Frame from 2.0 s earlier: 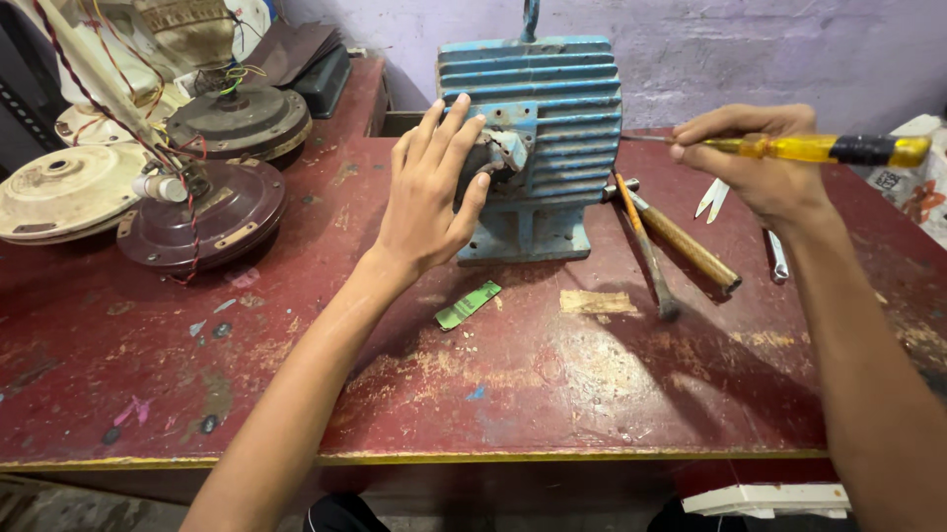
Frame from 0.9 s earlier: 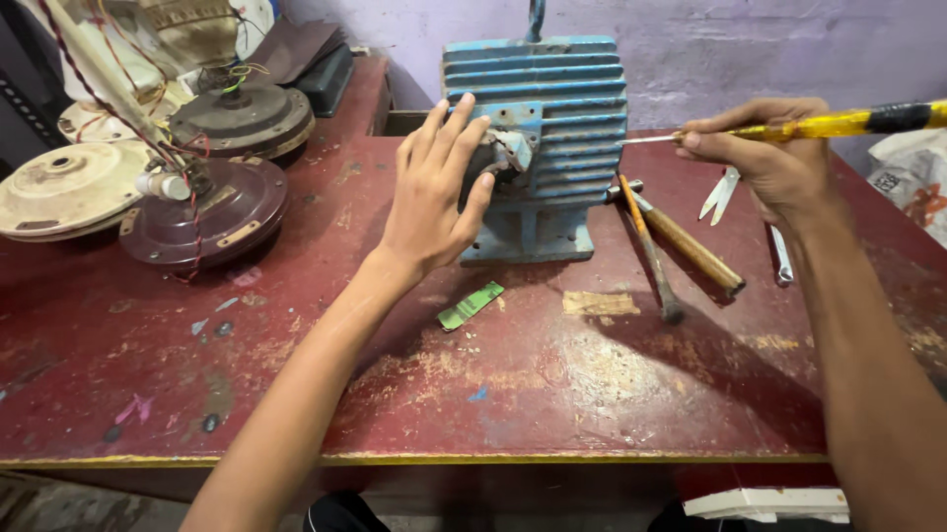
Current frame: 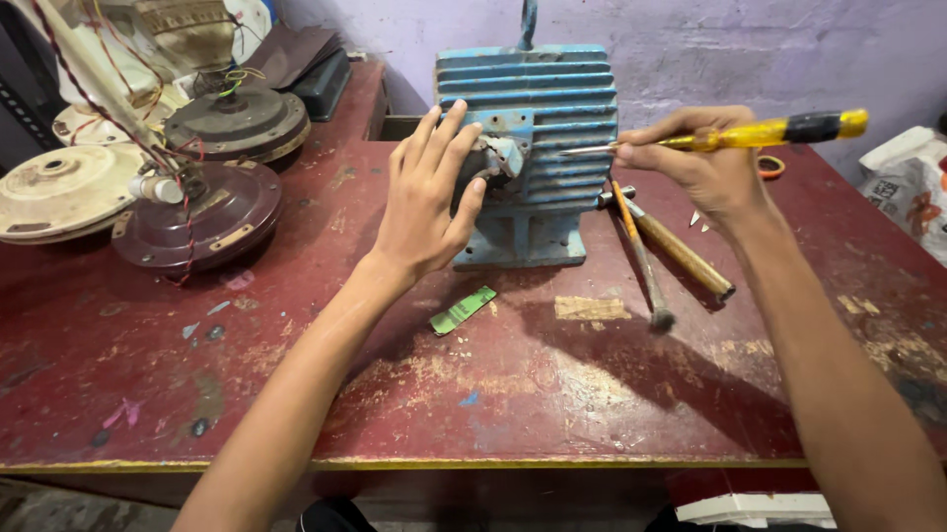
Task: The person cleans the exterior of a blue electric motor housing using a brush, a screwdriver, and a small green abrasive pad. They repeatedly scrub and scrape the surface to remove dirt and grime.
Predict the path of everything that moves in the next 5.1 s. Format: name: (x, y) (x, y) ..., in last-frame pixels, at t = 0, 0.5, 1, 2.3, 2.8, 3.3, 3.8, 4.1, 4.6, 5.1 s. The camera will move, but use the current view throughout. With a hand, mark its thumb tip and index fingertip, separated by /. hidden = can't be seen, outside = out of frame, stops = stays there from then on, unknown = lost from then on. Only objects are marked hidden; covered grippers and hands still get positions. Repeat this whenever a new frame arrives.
yellow-handled screwdriver: (725, 139) (737, 134) (711, 147) (779, 119) (778, 121) (750, 129) (726, 136) (744, 132) (705, 136) (688, 147)
right hand: (635, 152)/(641, 140) (627, 150)/(629, 142) (613, 157)/(617, 147) (683, 127)/(693, 121) (695, 117)/(710, 116) (656, 123)/(664, 119) (630, 131)/(634, 127) (646, 124)/(655, 127) (602, 128)/(606, 121) (608, 128)/(612, 124)

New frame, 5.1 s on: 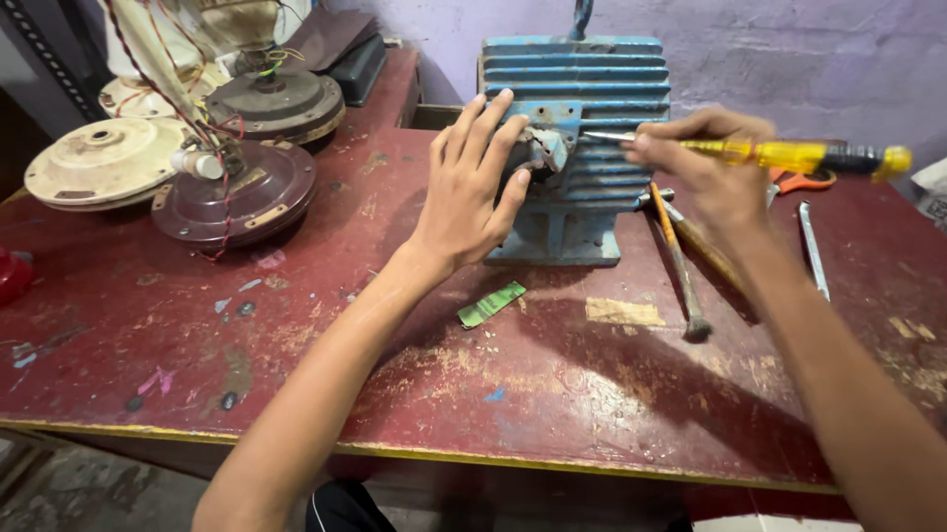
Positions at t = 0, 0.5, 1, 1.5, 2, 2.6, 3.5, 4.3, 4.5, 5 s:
yellow-handled screwdriver: (747, 151) (754, 174) (707, 238) (735, 206) (810, 168) (788, 165) (824, 151) (836, 152) (836, 158) (820, 162)
right hand: (662, 127)/(666, 123) (662, 149)/(666, 145) (619, 197)/(624, 189) (630, 189)/(628, 179) (681, 156)/(685, 147) (672, 161)/(680, 151) (702, 150)/(712, 143) (726, 149)/(731, 146) (730, 158)/(735, 153) (727, 167)/(733, 155)

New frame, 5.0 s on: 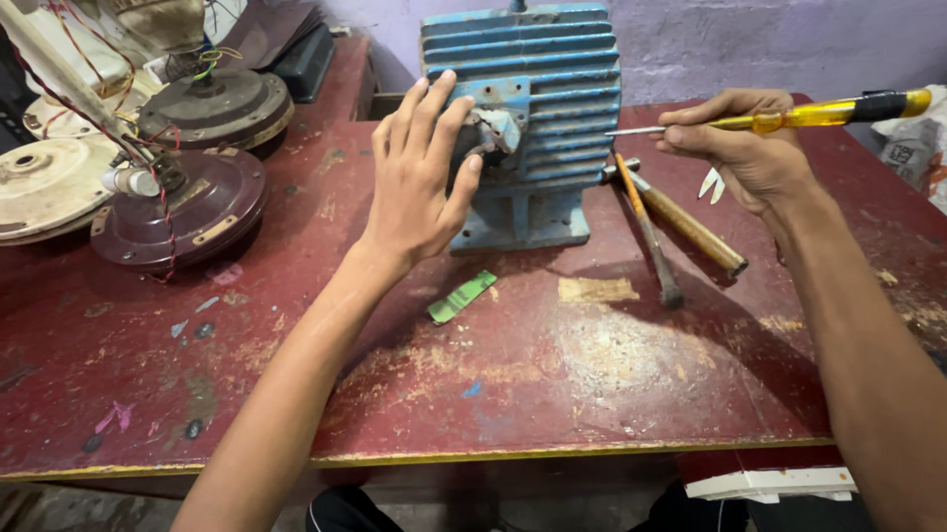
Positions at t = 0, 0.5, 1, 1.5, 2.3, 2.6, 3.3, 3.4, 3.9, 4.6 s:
yellow-handled screwdriver: (769, 120) (773, 110) (746, 128) (701, 152) (749, 144) (724, 159) (692, 161) (716, 152) (710, 164) (760, 121)
right hand: (680, 133)/(685, 121) (659, 126)/(662, 116) (623, 141)/(627, 130) (594, 153)/(595, 143) (631, 152)/(637, 140) (624, 166)/(630, 154) (594, 169)/(599, 160) (602, 166)/(606, 157) (599, 161)/(604, 153) (655, 137)/(672, 137)

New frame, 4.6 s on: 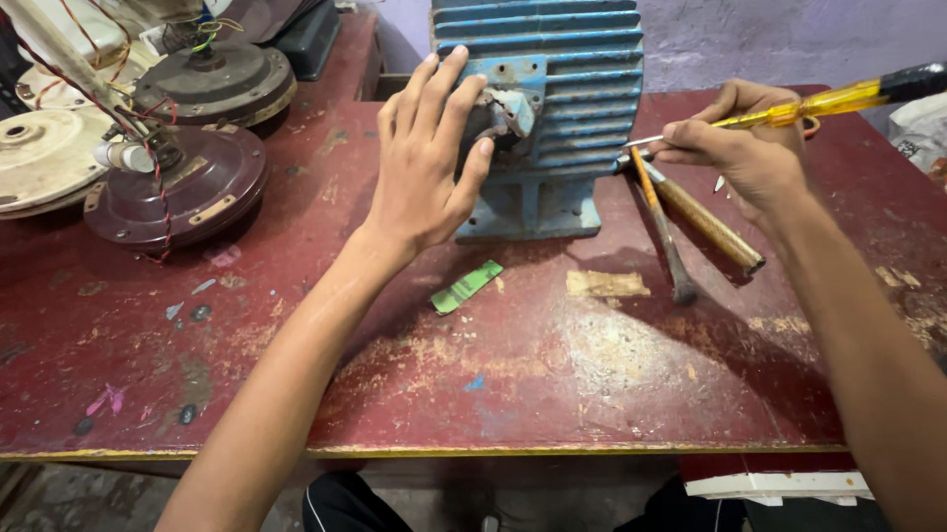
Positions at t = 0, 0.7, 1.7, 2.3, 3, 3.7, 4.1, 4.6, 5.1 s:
yellow-handled screwdriver: (792, 111) (775, 132) (810, 119) (651, 263) (546, 292) (572, 279) (801, 145) (715, 206) (483, 305)
right hand: (676, 125)/(695, 125) (664, 129)/(688, 129) (676, 115)/(699, 119) (579, 202)/(582, 191) (552, 239)/(555, 232) (549, 209)/(552, 211) (646, 160)/(670, 161) (602, 179)/(625, 182) (466, 248)/(461, 245)

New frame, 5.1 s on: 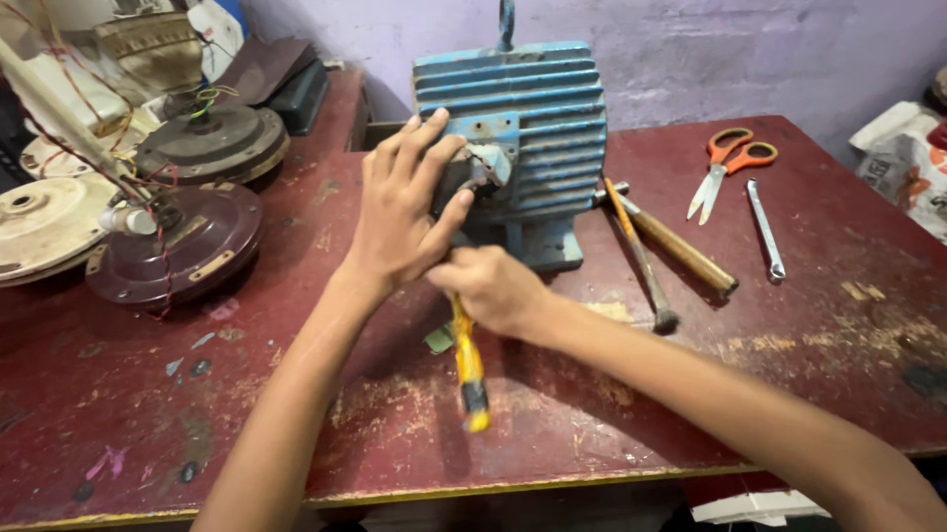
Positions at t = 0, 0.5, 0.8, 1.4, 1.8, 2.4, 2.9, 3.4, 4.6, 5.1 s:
yellow-handled screwdriver: (465, 340) (569, 291) (551, 289) stops
long orange-handled brush: (636, 250) (636, 250) (623, 266) (727, 119) (606, 255) (608, 265) hidden (613, 253) (608, 274) (652, 285)
right hand: (448, 284)/(444, 282) (616, 278)/(595, 256) (611, 261)/(582, 235) (687, 162)/(695, 152) (601, 210)/(600, 196) (610, 229)/(599, 222) (591, 225)/(587, 210) (605, 192)/(600, 187) (599, 189)/(600, 195) (630, 185)/(640, 194)

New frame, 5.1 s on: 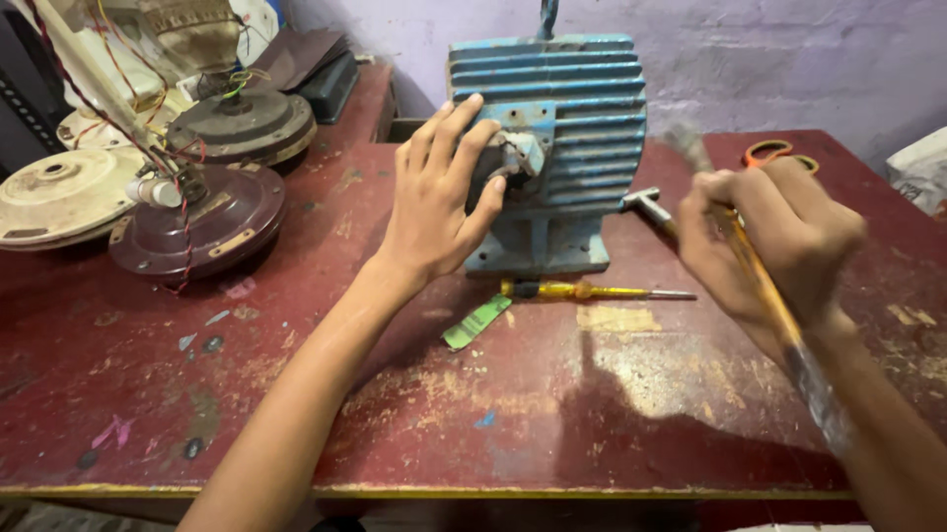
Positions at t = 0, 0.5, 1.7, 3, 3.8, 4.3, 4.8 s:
long orange-handled brush: (762, 281) (663, 356) (630, 348) (715, 271) (799, 185) (698, 244) (661, 232)
right hand: (679, 189)/(689, 199) (611, 260)/(620, 257) (602, 249)/(618, 259) (671, 178)/(684, 184) (769, 142)/(768, 156) (663, 219)/(699, 225) (608, 315)/(632, 284)

